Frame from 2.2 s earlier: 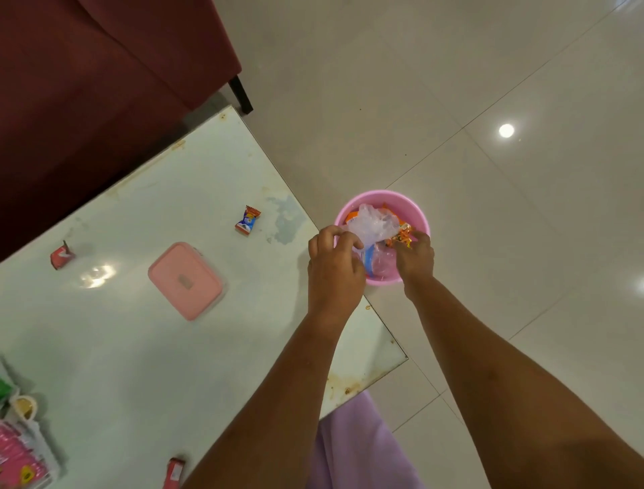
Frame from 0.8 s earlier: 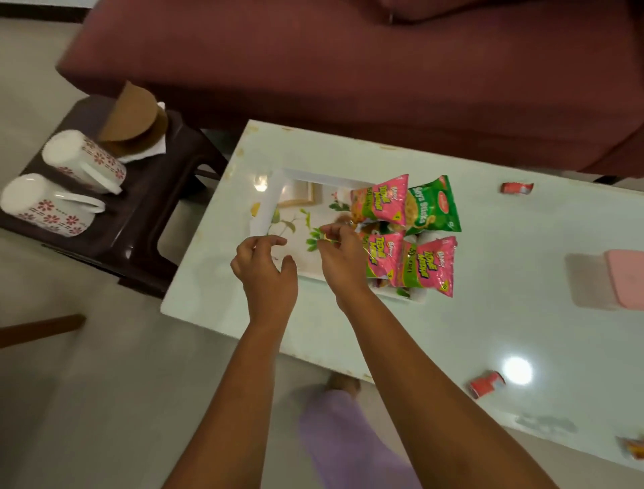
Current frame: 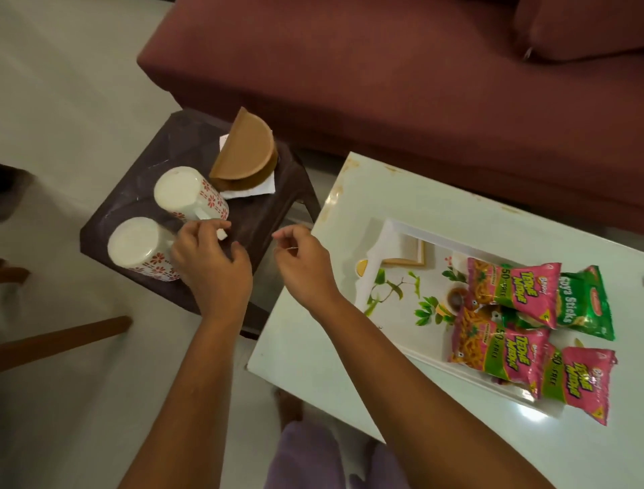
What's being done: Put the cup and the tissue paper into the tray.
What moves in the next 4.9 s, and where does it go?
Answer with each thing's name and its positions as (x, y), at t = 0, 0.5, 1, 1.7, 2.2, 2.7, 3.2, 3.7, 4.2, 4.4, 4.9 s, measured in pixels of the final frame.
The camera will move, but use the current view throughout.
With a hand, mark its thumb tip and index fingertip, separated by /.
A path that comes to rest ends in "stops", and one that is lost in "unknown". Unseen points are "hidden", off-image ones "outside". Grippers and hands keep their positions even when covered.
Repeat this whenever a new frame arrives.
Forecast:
white floral mug: (146, 249) (155, 240) (170, 250) (393, 300) (419, 305) (441, 304) (449, 301) (445, 308) stops
white floral mug: (189, 197) (180, 194) (203, 211) (441, 257) (445, 260) (446, 261) (449, 262) (445, 261) (458, 260) stops
brown semicircular napkin holder: (245, 152) (245, 152) (245, 152) (245, 152) (245, 152) (245, 152) (245, 152) (245, 152) (245, 152) (249, 147) (266, 139)
left hand: (234, 241)/(222, 225) (191, 259)/(152, 211) (196, 270)/(167, 226) (400, 328)/(395, 278) (428, 329)/(420, 282) (461, 324)/(434, 278) (479, 318)/(435, 277) (456, 304)/(427, 267) (277, 207)/(266, 188) (240, 177)/(218, 149) (244, 170)/(249, 143)
right hand: (277, 244)/(272, 235) (180, 215)/(159, 165) (198, 232)/(179, 185) (449, 284)/(436, 237) (465, 281)/(435, 239) (475, 276)/(435, 238) (470, 281)/(436, 242) (466, 276)/(438, 228) (302, 201)/(296, 175) (257, 173)/(265, 156) (281, 140)/(280, 142)

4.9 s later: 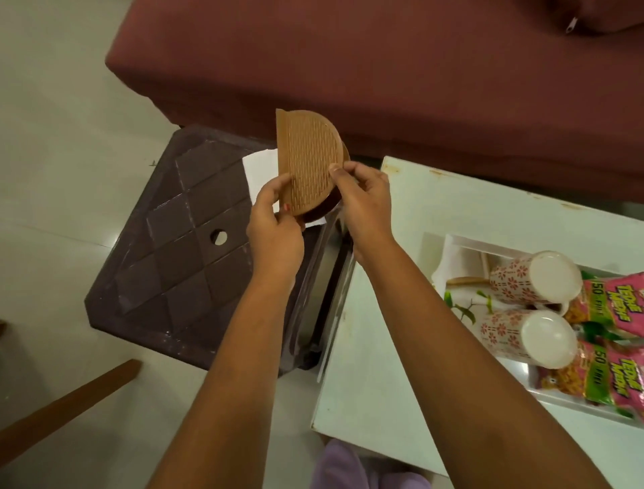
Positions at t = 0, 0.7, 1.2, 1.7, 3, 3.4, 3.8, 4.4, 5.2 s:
brown semicircular napkin holder: (310, 163) (475, 287) (483, 283) (489, 285) stops
white tissue paper: (262, 173) (262, 173) (262, 173) (272, 185) (407, 227) (498, 261) (477, 265) (474, 267) (478, 292)
left hand: (293, 209)/(298, 175) (458, 305)/(469, 299) (467, 302)/(470, 298) (307, 221)/(285, 197) (415, 234)/(410, 226) (505, 289)/(505, 278) (493, 302)/(498, 301) (471, 306)/(480, 304) (480, 312)/(440, 288)
right hand: (339, 168)/(335, 168) (477, 323)/(488, 292) (482, 320)/(493, 287) (354, 215)/(349, 190) (438, 248)/(442, 226) (512, 306)/(523, 273) (502, 309)/(493, 301) (476, 315)/(478, 301) (627, 340)/(626, 324)

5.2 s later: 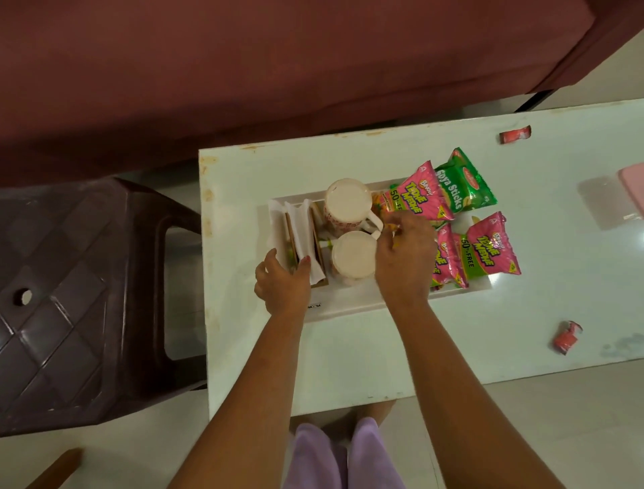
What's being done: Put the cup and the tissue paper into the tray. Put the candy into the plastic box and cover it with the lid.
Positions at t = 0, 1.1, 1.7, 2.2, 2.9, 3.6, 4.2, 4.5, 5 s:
white floral mug: (354, 256) (351, 257) (433, 251) (481, 238) (487, 239) stops
white floral mug: (348, 205) (343, 206) (425, 197) (471, 188) (478, 189) stops
brown semicircular napkin holder: (305, 245) (311, 246) (392, 238) (438, 222) stops
white tissue paper: (304, 240) (304, 242) (384, 235) (434, 221) stops
white printed tray: (376, 247) (377, 252) (452, 252) (491, 242) stops
pink snack packet: (487, 248) (461, 254) (553, 256) (583, 244) stops
pink snack packet: (443, 258) (409, 271) (487, 271) (518, 260) (509, 256) (533, 244) stops
clear plastic box: (632, 194) (632, 194) (632, 194) (632, 194) (632, 194) (632, 194) outside outside outside
pink plastic lid: (635, 187) (635, 187) (635, 187) (635, 187) (635, 187) (635, 187) outside outside outside
left hand: (307, 256)/(275, 250) (277, 226)/(292, 234) (362, 211)/(367, 222) (420, 200)/(404, 220) (561, 271)/(532, 275) (617, 215)/(612, 228) outside outside outside
right hand: (399, 229)/(396, 217) (459, 227)/(462, 242) (560, 215)/(556, 246) (591, 209)/(585, 238) (593, 240)/(603, 237) (638, 207)/outside (638, 198)/outside outside outside

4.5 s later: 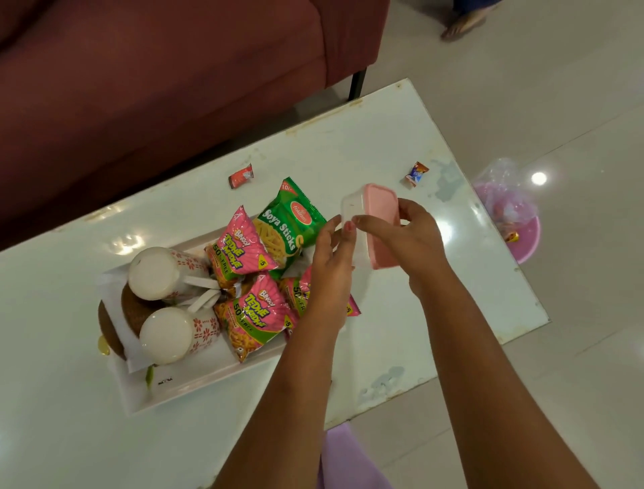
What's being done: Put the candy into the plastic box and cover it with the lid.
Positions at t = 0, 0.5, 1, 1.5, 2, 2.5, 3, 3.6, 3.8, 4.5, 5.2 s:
clear plastic box: (366, 226) (324, 302) (347, 322) (363, 272) (360, 253) (387, 248) (373, 263) (372, 273) (372, 273) (372, 273) (386, 255)
pink plastic lid: (382, 225) (340, 290) (358, 310) (398, 256) (414, 229) (420, 247) stops
red wrapped candy: (316, 396) (316, 396) (316, 396) (316, 396) (316, 396) (316, 396) (316, 396) (316, 396) (310, 405) (333, 388) (384, 266)
orange wrapped candy: (451, 347) (451, 347) (451, 347) (451, 347) (451, 347) (451, 347) (451, 347) (451, 347) (446, 352) (399, 279) (386, 277)
left hand: (350, 223)/(347, 216) (316, 286)/(314, 267) (338, 299)/(329, 283) (345, 260)/(343, 257) (329, 255)/(348, 243) (354, 248)/(373, 241) (374, 290)/(369, 289) (363, 374)/(361, 355) (338, 401)/(330, 373) (342, 396)/(344, 380) (384, 257)/(379, 236)
right hand: (356, 217)/(386, 200) (322, 270)/(341, 250) (346, 281)/(348, 271) (374, 222)/(372, 249) (392, 235)/(416, 211) (406, 221)/(397, 218) (394, 252)/(390, 224) (447, 350)/(448, 327) (438, 367)/(439, 338) (403, 287)/(393, 272) (406, 235)/(406, 209)

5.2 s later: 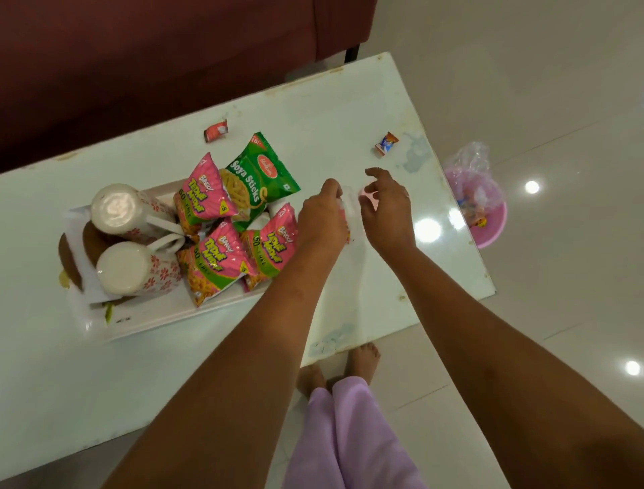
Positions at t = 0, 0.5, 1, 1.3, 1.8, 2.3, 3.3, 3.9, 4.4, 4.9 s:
clear plastic box: (344, 214) (338, 220) (339, 179) (311, 151) (165, 140) (166, 146) (366, 223) (367, 237) (365, 237) (358, 235)
pink plastic lid: (371, 205) (371, 205) (371, 205) (371, 205) (371, 205) (374, 202) (380, 195) (398, 205) (413, 204) (363, 225)
red wrapped candy: (344, 227) (342, 213) (337, 172) (304, 144) (151, 140) (151, 146) (352, 225) (357, 235) (357, 236) hidden
red wrapped candy: (216, 131) (216, 131) (216, 131) (216, 131) (215, 129) (215, 125) (365, 215) (365, 227) (366, 229) hidden
orange wrapped candy: (343, 238) (337, 236) (355, 190) (329, 157) (176, 143) (176, 146) (383, 229) (383, 244) (382, 248) hidden
blue and brown wrapped candy: (386, 143) (388, 141) (356, 165) (317, 166) (173, 152) (173, 156) (374, 235) (373, 248) (371, 250) hidden
left hand: (341, 215)/(339, 194) (324, 195)/(329, 174) (315, 181)/(320, 161) (276, 164)/(272, 128) (141, 157)/(136, 141) (156, 168)/(139, 148) (335, 239)/(331, 216) (351, 240)/(332, 210) (352, 234)/(335, 221) (345, 229)/(337, 215)
right hand: (366, 196)/(368, 171) (391, 162)/(381, 143) (362, 162)/(350, 162) (346, 114)/(335, 109) (218, 129)/(203, 119) (213, 119)/(209, 116) (390, 237)/(401, 197) (402, 218)/(413, 192) (398, 218)/(425, 184) (350, 247)/(375, 205)

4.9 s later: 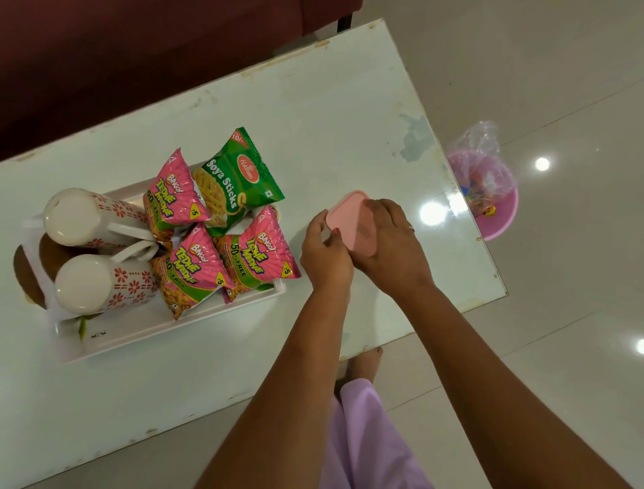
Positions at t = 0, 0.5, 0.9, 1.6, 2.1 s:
clear plastic box: (350, 234) (354, 236) (354, 234) (348, 224) (308, 211)
pink plastic lid: (354, 224) (358, 230) (356, 229) (350, 218) (310, 203)
left hand: (334, 229)/(326, 212) (335, 236)/(327, 215) (331, 225)/(329, 205) (332, 230)/(327, 225) (282, 217)/(286, 214)
right hand: (341, 249)/(368, 200) (374, 199)/(365, 191) (370, 194)/(362, 198) (372, 187)/(368, 192) (327, 176)/(328, 185)

